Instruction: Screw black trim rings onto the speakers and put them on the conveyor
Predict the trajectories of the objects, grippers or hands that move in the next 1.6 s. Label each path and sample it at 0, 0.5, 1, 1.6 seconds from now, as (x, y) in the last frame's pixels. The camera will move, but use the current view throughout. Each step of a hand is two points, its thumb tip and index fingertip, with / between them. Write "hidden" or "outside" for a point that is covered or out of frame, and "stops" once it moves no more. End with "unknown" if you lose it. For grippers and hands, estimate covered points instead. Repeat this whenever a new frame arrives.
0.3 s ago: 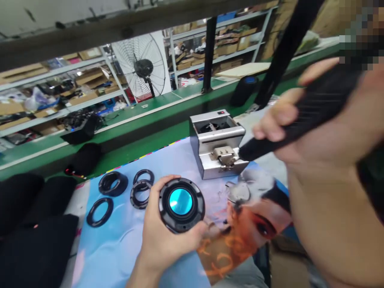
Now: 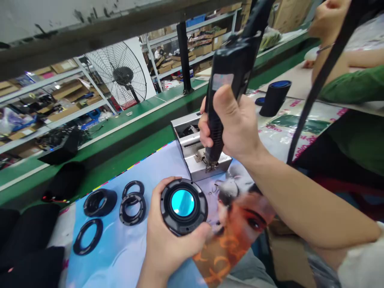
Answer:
black electric screwdriver: (225, 96) (238, 78) (248, 82) (254, 90)
right hand: (212, 82)/(206, 111) (227, 62)/(212, 103) (246, 78)/(221, 112) (256, 100)/(221, 116)

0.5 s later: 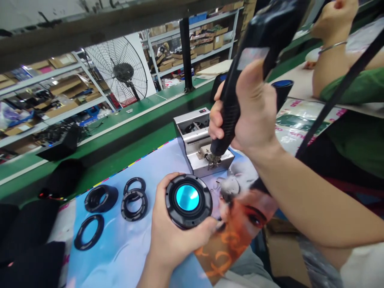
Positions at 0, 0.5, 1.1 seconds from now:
black electric screwdriver: (252, 72) (264, 75) (270, 83)
right hand: (244, 54)/(221, 98) (268, 68)/(231, 107) (277, 90)/(231, 111)

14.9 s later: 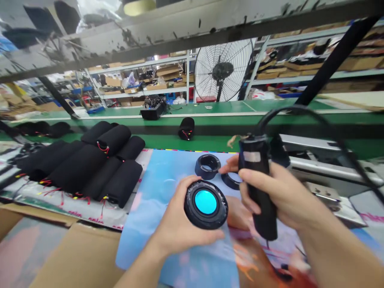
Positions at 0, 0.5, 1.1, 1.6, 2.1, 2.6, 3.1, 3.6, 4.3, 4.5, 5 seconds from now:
black electric screwdriver: (258, 186) (237, 208) (239, 216) (244, 214) (250, 215) (237, 194) (244, 173) (205, 157) (241, 193) (243, 193) (248, 194)
black trim ring: (208, 164) (208, 164) (208, 164) (208, 164) (208, 164) (208, 164) (208, 164) (204, 165) (209, 203) stops
left hand: (227, 238)/(200, 179) (224, 239)/(203, 181) (228, 244)/(202, 179) (228, 240)/(204, 183) (231, 242)/(205, 184) (230, 242)/(205, 186) (223, 244)/(199, 176) (224, 235)/(202, 173) (227, 239)/(197, 175) (229, 240)/(202, 180) (232, 244)/(202, 181)
right hand: (230, 170)/(224, 167) (216, 188)/(217, 186) (224, 195)/(219, 192) (221, 195)/(224, 194) (227, 194)/(226, 195) (210, 179)/(216, 185) (216, 161)/(223, 166) (206, 171)/(206, 155) (218, 225)/(213, 181) (220, 220)/(222, 192) (224, 216)/(223, 188)

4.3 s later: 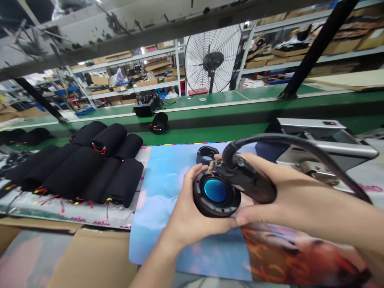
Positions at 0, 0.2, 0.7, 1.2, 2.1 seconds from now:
black electric screwdriver: (249, 178) (250, 178) (255, 178) (241, 187) outside
left hand: (240, 225)/(202, 166) (242, 225)/(207, 171) (246, 229)/(208, 171) (243, 224)/(209, 171) (233, 213)/(204, 170)
right hand: (230, 213)/(218, 170) (231, 207)/(228, 180) (234, 203)/(228, 175) (233, 205)/(219, 180) (315, 156)/(293, 152)

